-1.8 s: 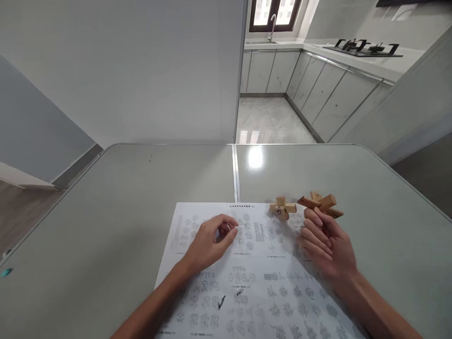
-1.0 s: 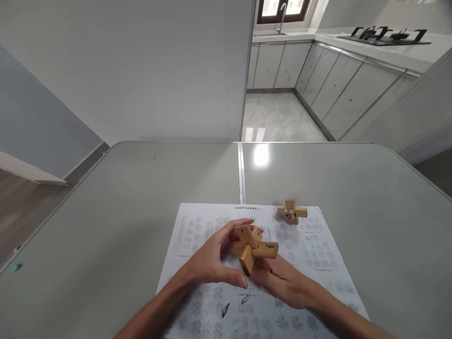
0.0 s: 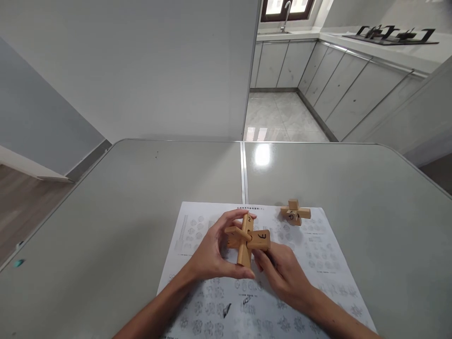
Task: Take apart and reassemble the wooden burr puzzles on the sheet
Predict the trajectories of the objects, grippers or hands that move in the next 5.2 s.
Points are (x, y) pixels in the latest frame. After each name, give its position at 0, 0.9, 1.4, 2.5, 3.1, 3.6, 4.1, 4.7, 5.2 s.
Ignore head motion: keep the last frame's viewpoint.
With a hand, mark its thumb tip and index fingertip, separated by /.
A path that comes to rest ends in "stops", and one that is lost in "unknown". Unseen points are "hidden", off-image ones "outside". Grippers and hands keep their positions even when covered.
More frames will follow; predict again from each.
flat brown wooden slat with side notch: (236, 234) (240, 235) (248, 238) (247, 244) (211, 211) (206, 212) (203, 212) (198, 215) (198, 215)
flat brown wooden slat with closed slot: (245, 241) (247, 243) (248, 244) (249, 224) (252, 224) (251, 226) (250, 228) (244, 243) (240, 244)
flat brown notched wooden slat marked 3: (256, 240) (254, 238) (257, 240) (258, 230) (258, 226) (258, 227) (256, 229) (252, 242) (253, 241)
left hand: (254, 290)/(248, 214) (261, 278)/(248, 217) (261, 277)/(252, 219) (258, 261)/(258, 246) (215, 206)/(218, 209) (209, 207)/(209, 211) (210, 207)/(207, 205) (254, 281)/(248, 220) (251, 276)/(242, 225)
right hand: (256, 249)/(262, 268) (271, 237)/(267, 250) (269, 234)/(277, 257) (272, 227)/(277, 251) (275, 225)/(278, 248) (273, 226)/(277, 250) (273, 228)/(277, 250) (268, 238)/(274, 261) (270, 236)/(279, 259)

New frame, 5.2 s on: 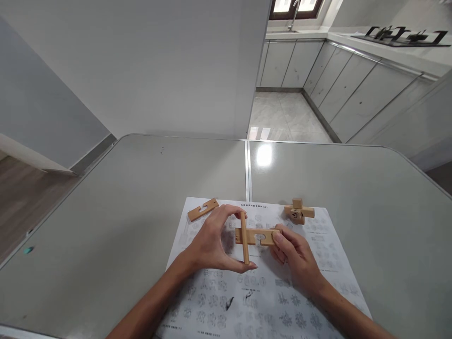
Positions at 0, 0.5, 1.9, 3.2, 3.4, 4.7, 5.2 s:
flat brown wooden slat with closed slot: (244, 238) (245, 240) (221, 226) hidden hidden (211, 212) (211, 212)
flat brown notched wooden slat marked 3: (256, 236) (259, 237) (254, 236) (239, 230) (227, 226) (214, 223) (214, 223)
chunky tan notched wooden block: (297, 208) (297, 208) (297, 208) (297, 208) (297, 208) (285, 214) (259, 251)
chunky pale notched wooden block: (306, 212) (306, 212) (306, 212) (306, 212) (306, 212) (283, 208) (252, 248)
chunky pale wooden block with narrow waist: (297, 216) (297, 216) (297, 216) (297, 216) (297, 216) (278, 216) (251, 263)
left hand: (254, 269)/(247, 220) (255, 274)/(245, 221) (219, 236)/(239, 210) (237, 234)/(243, 223) (226, 226)/(233, 219) (245, 238)/(250, 231) (263, 299)/(266, 240)
right hand: (274, 232)/(282, 254) (275, 231)/(284, 253) (268, 231)/(278, 252) (259, 237)/(254, 228) (260, 237)/(256, 231) (282, 224)/(285, 254) (266, 267)/(280, 296)

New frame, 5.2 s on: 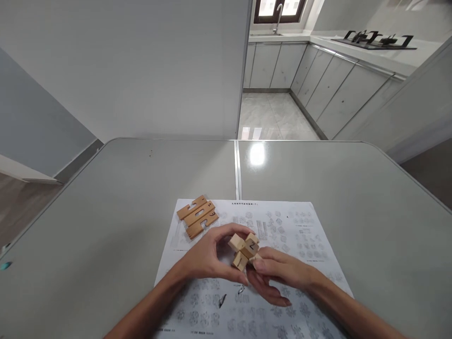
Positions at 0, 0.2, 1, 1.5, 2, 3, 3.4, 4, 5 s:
chunky tan notched wooden block: (248, 249) (243, 237) (243, 239) (240, 229) (240, 228) (239, 228) (241, 230) (243, 235) (243, 236)
chunky pale notched wooden block: (242, 247) (237, 238) (239, 238) (243, 231) (246, 234) (246, 234) (246, 235) (245, 238) (245, 240)
chunky pale wooden block with narrow waist: (241, 261) (239, 250) (237, 249) (235, 240) (236, 239) (235, 239) (236, 239) (238, 241) (238, 243)
left hand: (250, 295)/(253, 237) (251, 273)/(244, 230) (249, 267)/(238, 235) (242, 244)/(239, 237) (246, 248)/(244, 232) (246, 246)/(244, 233) (248, 247)/(243, 233) (249, 251)/(245, 233) (250, 255)/(245, 235)
right hand: (253, 264)/(268, 291) (250, 245)/(259, 270) (246, 252)/(255, 263) (251, 242)/(250, 245) (249, 245)/(265, 258) (248, 246)/(261, 254) (243, 249)/(252, 217) (246, 248)/(247, 227) (245, 251)/(245, 230)

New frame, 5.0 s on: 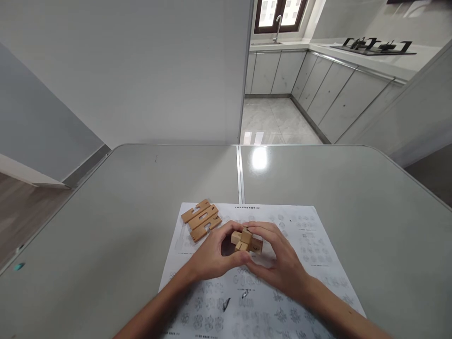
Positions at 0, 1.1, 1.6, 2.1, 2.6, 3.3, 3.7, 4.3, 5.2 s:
chunky tan notched wooden block: (246, 238) (237, 230) (240, 231) (239, 231) (244, 240) (250, 244) (257, 242) (248, 235) (248, 229)
chunky pale notched wooden block: (249, 242) (244, 229) (246, 235) (246, 235) (247, 241) (239, 236) (233, 225) (236, 226) (245, 235)
chunky pale wooden block with narrow waist: (242, 245) (230, 232) (236, 238) (235, 237) (241, 247) (239, 244) (230, 230) (236, 234) (242, 239)
left hand: (253, 257)/(248, 238) (236, 229)/(241, 228) (246, 245)/(244, 233) (244, 239)/(244, 234) (255, 260)/(249, 235) (250, 255)/(245, 234) (236, 228)/(236, 223) (246, 248)/(237, 220) (255, 259)/(241, 223)
right hand: (249, 254)/(248, 232) (257, 243)/(256, 234) (258, 242)/(253, 236) (257, 243)/(252, 233) (245, 256)/(246, 225) (252, 255)/(249, 232) (255, 249)/(260, 222) (244, 245)/(249, 221) (259, 241)/(253, 234)

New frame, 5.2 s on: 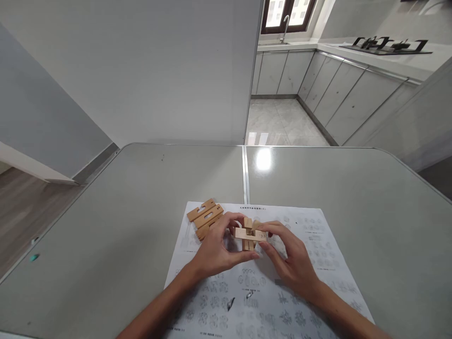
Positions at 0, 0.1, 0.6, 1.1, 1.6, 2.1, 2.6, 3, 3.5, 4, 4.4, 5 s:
chunky tan notched wooden block: (256, 225) (256, 225) (256, 225) (256, 225) (256, 225) (256, 225) (247, 235) (235, 237) (224, 238) stops
chunky pale notched wooden block: (251, 234) (252, 235) (250, 246) (267, 239) (265, 238) (266, 238) (256, 237) (235, 241) (231, 245) stops
chunky pale wooden block with narrow waist: (248, 238) (248, 239) (247, 231) (239, 228) (241, 233) (243, 235) (240, 240) (228, 242) (213, 245) stops
left hand: (261, 259)/(247, 223) (262, 256)/(247, 224) (258, 254)/(247, 227) (250, 243)/(240, 215) (248, 248)/(245, 219) (249, 252)/(251, 221) (254, 260)/(253, 218) (238, 250)/(253, 228) (208, 202)/(208, 196) (205, 202)/(203, 198) (211, 217)/(203, 203) (211, 223)/(203, 219)
right hand: (265, 241)/(259, 234) (266, 240)/(259, 232) (268, 251)/(260, 244) (279, 227)/(272, 226) (270, 226)/(266, 230) (268, 226)/(264, 227) (267, 232)/(256, 227) (261, 245)/(246, 237) (263, 241)/(250, 240) (261, 243)/(250, 245) stops

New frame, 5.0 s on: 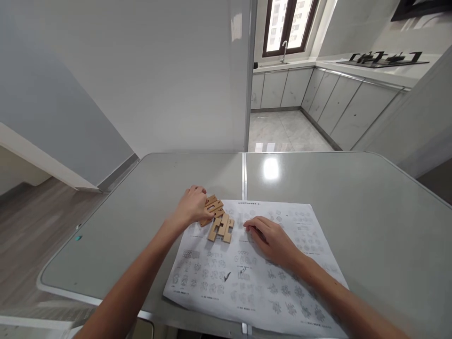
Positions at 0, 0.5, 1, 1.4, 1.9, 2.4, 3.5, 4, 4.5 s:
flat brown wooden slat with side notch: (209, 201) (210, 200) (209, 199) (209, 198) (211, 199) (210, 199) (258, 206) (252, 224) (235, 205)
flat brown wooden slat with closed slot: (214, 207) (215, 207) (214, 206) (214, 205) (216, 200) (214, 202) (262, 204) (261, 214) (255, 217)
flat brown notched wooden slat marked 3: (213, 216) (214, 215) (213, 214) (212, 212) (209, 209) (211, 208) (269, 215) (274, 232) (270, 236)
left hand: (214, 214)/(207, 211) (213, 215)/(206, 210) (212, 215)/(205, 208) (211, 212)/(203, 208) (211, 207)/(205, 207) (210, 206)/(206, 206) (270, 209)/(256, 215) (264, 214)/(261, 233) (239, 203)/(245, 213)
right hand: (253, 228)/(244, 230) (254, 227)/(247, 229) (254, 227)/(247, 230) (254, 227)/(247, 229) (254, 225)/(247, 229) (254, 225)/(248, 228) (275, 199)/(264, 197) (264, 204)/(263, 211) (259, 210)/(260, 217)

